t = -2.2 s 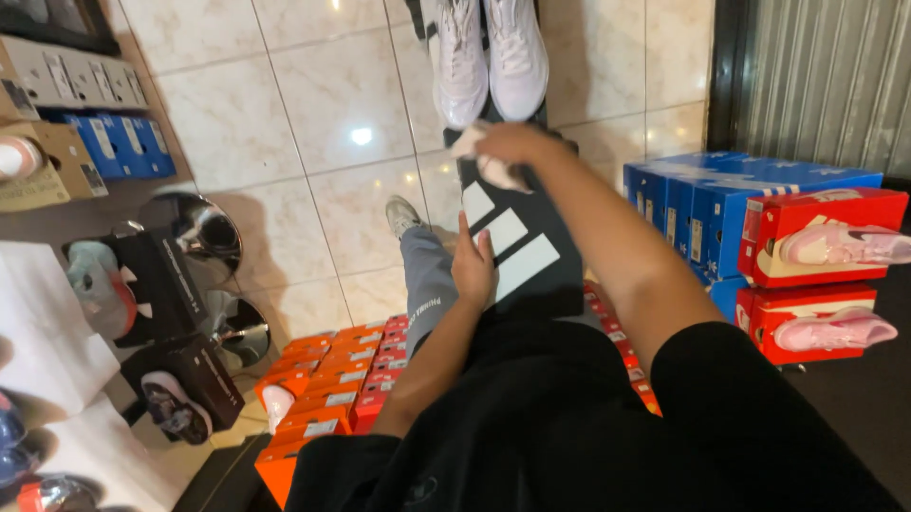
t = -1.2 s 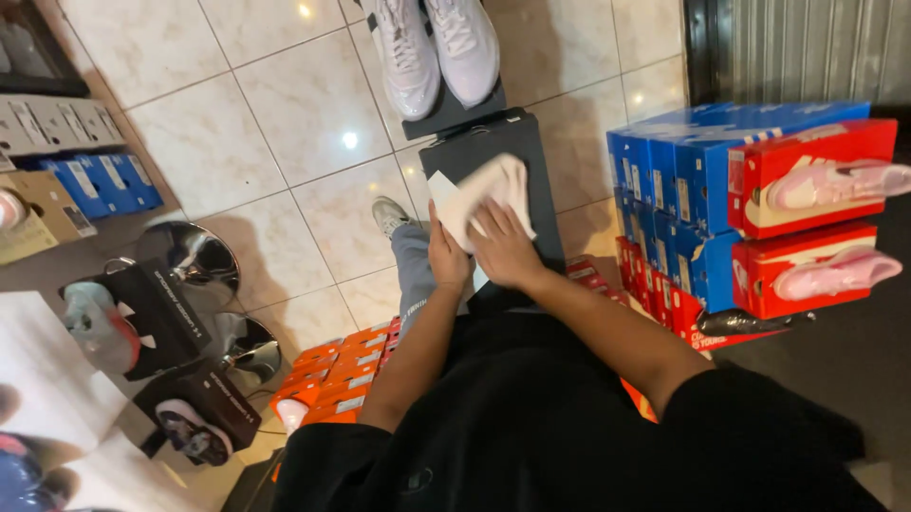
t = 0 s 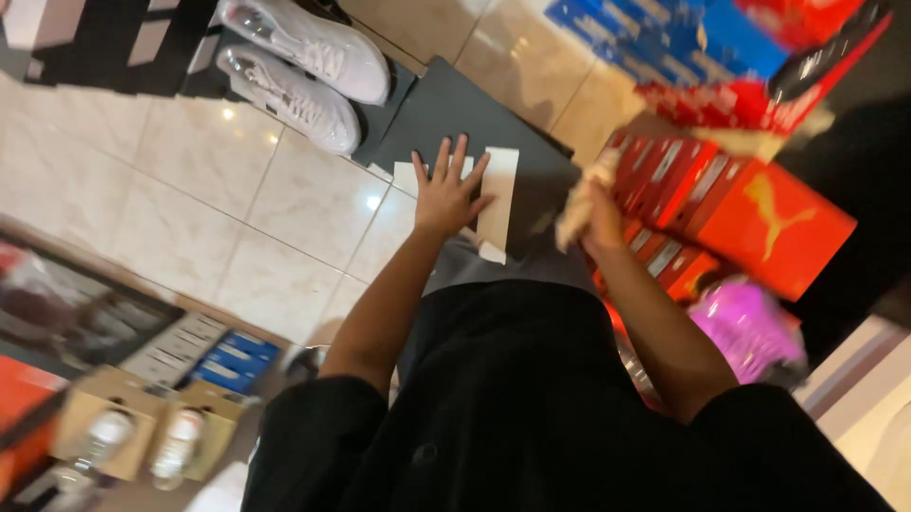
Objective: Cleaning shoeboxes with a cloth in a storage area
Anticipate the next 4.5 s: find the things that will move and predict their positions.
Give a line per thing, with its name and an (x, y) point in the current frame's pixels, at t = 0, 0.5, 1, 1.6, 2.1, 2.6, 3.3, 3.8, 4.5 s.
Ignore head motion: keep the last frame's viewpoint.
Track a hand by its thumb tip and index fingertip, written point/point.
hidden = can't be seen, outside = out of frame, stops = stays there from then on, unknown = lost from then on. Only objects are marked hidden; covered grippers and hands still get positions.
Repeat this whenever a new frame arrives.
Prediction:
cream cleaning cloth: (581, 203) (531, 267) (404, 202) (387, 184) (447, 196) (567, 114) (526, 86) (550, 101) (489, 27)
black shoebox with white stripes: (477, 164) (478, 155) (457, 156) (442, 161) (425, 169) (482, 125) (491, 102) (493, 105) (503, 113)
left hand: (492, 195)/(492, 157) (488, 187)/(482, 146) (401, 222)/(398, 214) (429, 206)/(443, 206) (459, 192)/(423, 149) (589, 149)/(588, 107) (538, 108)/(529, 67) (563, 112)/(573, 82) (525, 62)/(507, 39)
right hand: (592, 175)/(589, 179) (521, 266)/(532, 258) (491, 182)/(500, 151) (482, 165)/(491, 100) (506, 210)/(485, 146) (619, 131)/(594, 76) (628, 115)/(585, 76) (628, 116)/(589, 82) (629, 124)/(594, 76)

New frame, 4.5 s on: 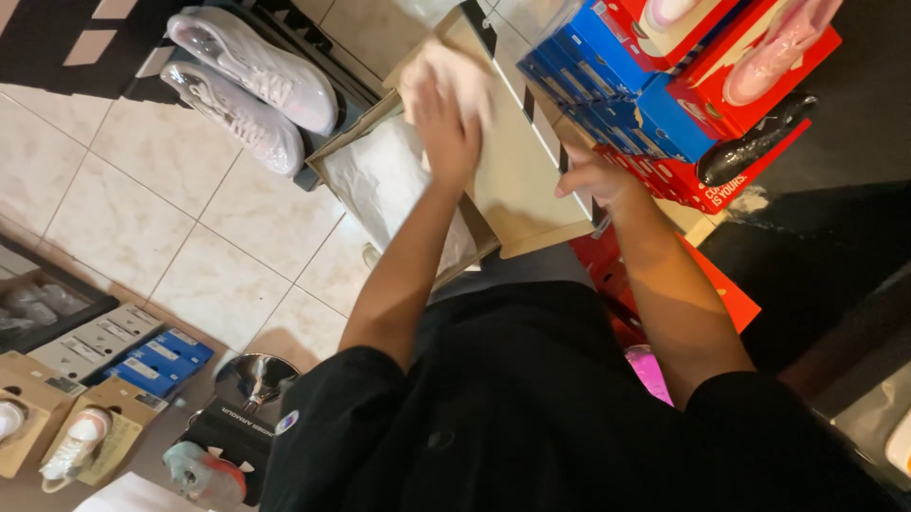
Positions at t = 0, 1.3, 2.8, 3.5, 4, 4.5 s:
cream cleaning cloth: (447, 82) (369, 261) (336, 260) (470, 284) (593, 310) (599, 319)
black shoebox with white stripes: (448, 164) (386, 218) (417, 206) (603, 251) (715, 302) (719, 316)
left hand: (477, 119)/(463, 96) (351, 245)/(365, 241) (359, 222)/(301, 181) (506, 256)/(494, 219) (633, 289)/(627, 267) (640, 307)/(625, 291)
right hand: (562, 193)/(537, 143) (408, 300)/(399, 229) (453, 254)/(481, 251) (641, 317)/(665, 309) (735, 354)/(755, 352) (736, 372)/(763, 352)

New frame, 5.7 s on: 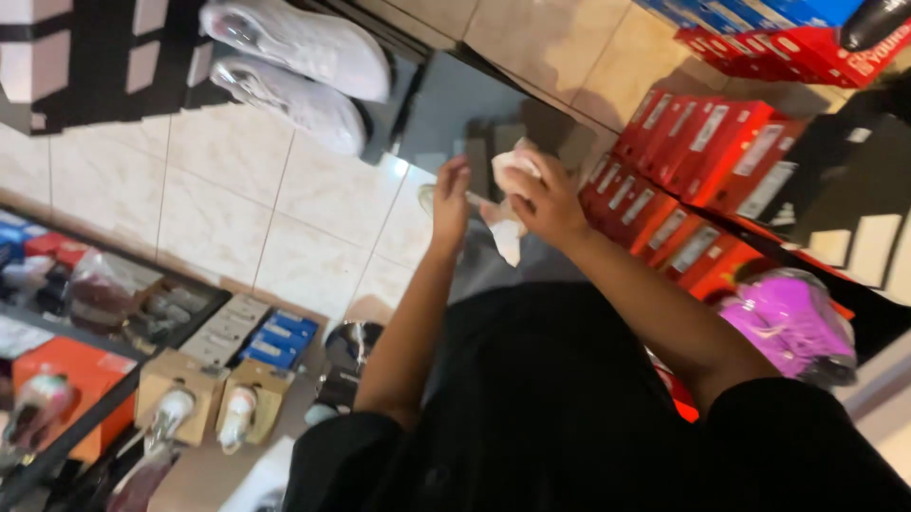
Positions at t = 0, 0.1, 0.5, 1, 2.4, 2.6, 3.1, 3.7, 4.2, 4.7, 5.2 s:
cream cleaning cloth: (515, 171) (512, 131) (481, 98) (423, 99) (468, 93) (541, 149) (544, 158) (517, 119) (544, 143) (592, 164) (553, 173)
dark grey shoebox with grey stripes: (491, 139) (483, 134) (488, 136) (486, 151) (512, 152) (495, 138) (501, 149) (505, 137) (503, 121) stops
left hand: (462, 165)/(459, 154) (429, 156)/(410, 152) (417, 145)/(386, 156) (418, 144)/(393, 147) (438, 158)/(415, 151) (434, 149)/(413, 141) (437, 145)/(414, 146) (431, 143)/(410, 149) (439, 132)/(422, 114) stops
right hand: (503, 189)/(502, 163) (485, 171)/(494, 135) (470, 167)/(458, 136) (421, 79)/(422, 53) (456, 162)/(446, 146) (520, 186)/(506, 163) (540, 161)/(549, 124) (467, 173)/(462, 137) (507, 173)/(485, 151) (524, 203)/(558, 148) (562, 170)/(579, 166)

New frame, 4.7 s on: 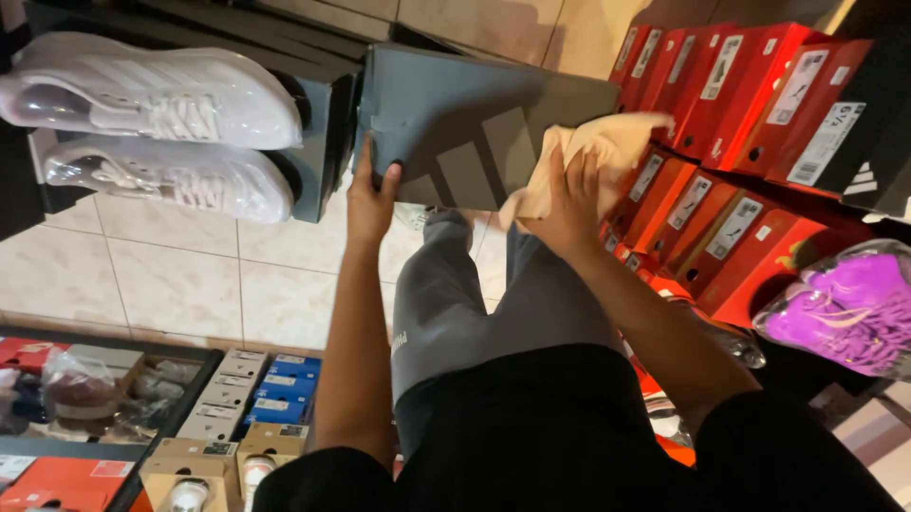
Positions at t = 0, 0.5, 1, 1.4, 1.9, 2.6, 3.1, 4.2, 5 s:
cream cleaning cloth: (591, 159) (543, 175) (450, 207) (604, 184) (407, 100) (446, 47) (503, 211) (597, 144) (611, 62)
dark grey shoebox with grey stripes: (484, 131) (481, 132) (480, 125) (513, 135) (465, 102) (429, 87) (436, 64) (503, 104) outside
left hand: (396, 169)/(365, 139) (392, 167)/(360, 142) (393, 170)/(361, 149) (469, 244)/(440, 188) (328, 125)/(307, 85) (317, 138)/(294, 96) (360, 171)/(332, 125) (474, 188)/(432, 177) (421, 51)/outside
right hand: (517, 220)/(545, 151) (554, 170)/(573, 158) (462, 201)/(457, 196) (595, 192)/(610, 158) (379, 130)/(379, 115) (404, 85)/(434, 28) (513, 209)/(486, 172) (574, 126)/(588, 120) (593, 86)/(589, 49)

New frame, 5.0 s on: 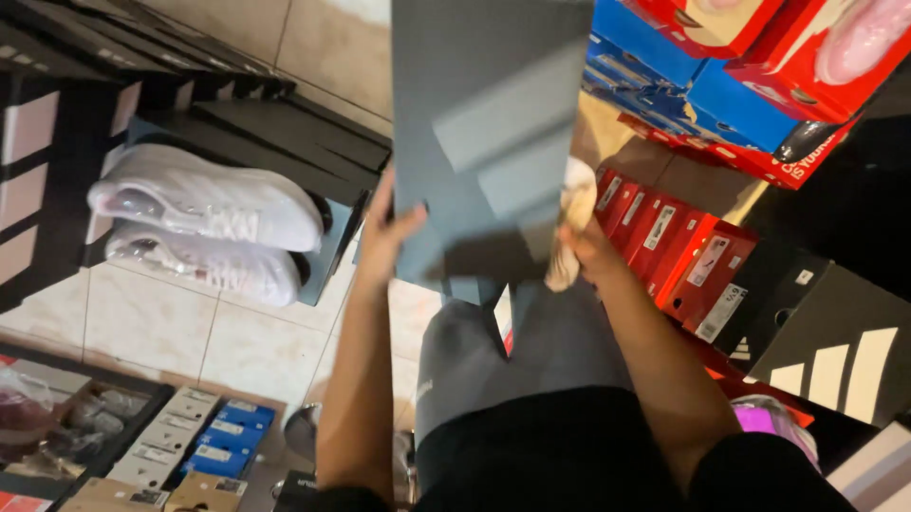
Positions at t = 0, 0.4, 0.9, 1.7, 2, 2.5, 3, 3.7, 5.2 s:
cream cleaning cloth: (572, 220) (490, 165) (463, 115) (471, 89) (489, 99) (441, 201) (442, 171) (428, 188) (544, 278)
dark grey shoebox with grey stripes: (487, 135) outside (471, 0) (472, 17) (464, 6) hidden hidden hidden hidden
dark grey shoebox with grey stripes: (436, 237) (436, 237) (436, 237) (436, 237) (436, 237) (436, 237) (432, 234) (445, 241) (450, 222)
left hand: (427, 212)/(393, 166) (410, 29)/outside (424, 22)/outside (441, 36)/(419, 17) (451, 56)/(443, 40) (392, 264)/(368, 272) (402, 244)/(387, 248) (411, 250)/(394, 250) (397, 245)/(386, 246)
right hand: (556, 237)/(558, 205) (499, 123)/(491, 137) (477, 89)/(471, 94) (491, 67)/(476, 71) (496, 92)/(487, 95) (443, 241)/(421, 216) (432, 222)/(416, 194) (405, 225)/(398, 208) (575, 242)/(568, 240)

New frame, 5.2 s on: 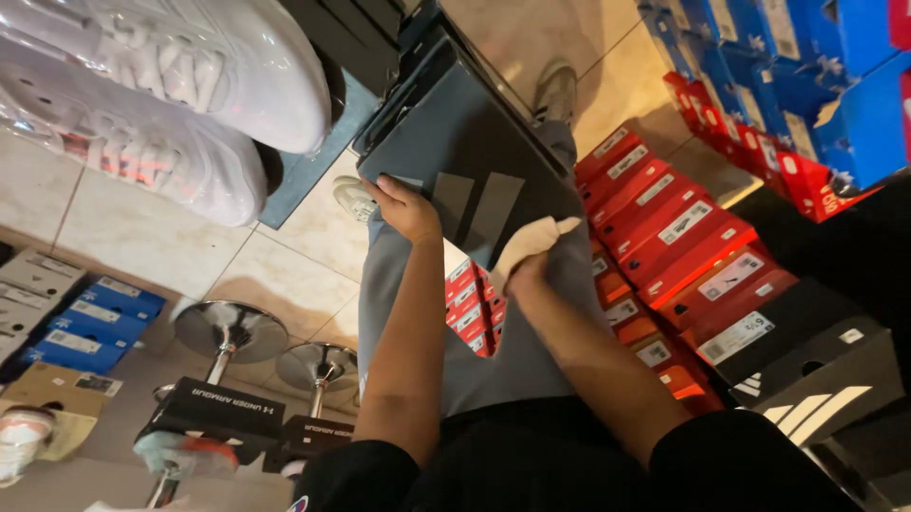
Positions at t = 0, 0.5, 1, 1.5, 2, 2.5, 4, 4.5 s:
cream cleaning cloth: (527, 245) (478, 139) (522, 162) (419, 209) (410, 205) (461, 241) (459, 65) (410, 219)
dark grey shoebox with grey stripes: (470, 168) (459, 193) (449, 169) (440, 168) (453, 173) (469, 169) (460, 185) (447, 176)
left hand: (378, 174)/(357, 167) (379, 191)/(360, 170) (380, 178)/(351, 157) (469, 232)/(441, 199) (375, 188)/(388, 179) (443, 219)/(445, 224) (495, 113)/(499, 85) (438, 217)/(412, 216)
right hand: (575, 215)/(570, 210) (450, 176)/(447, 137) (488, 213)/(473, 175) (480, 184)/(469, 164) (482, 151)/(510, 106) (492, 146)/(519, 101) (490, 152)/(517, 114) (488, 152)/(513, 110)

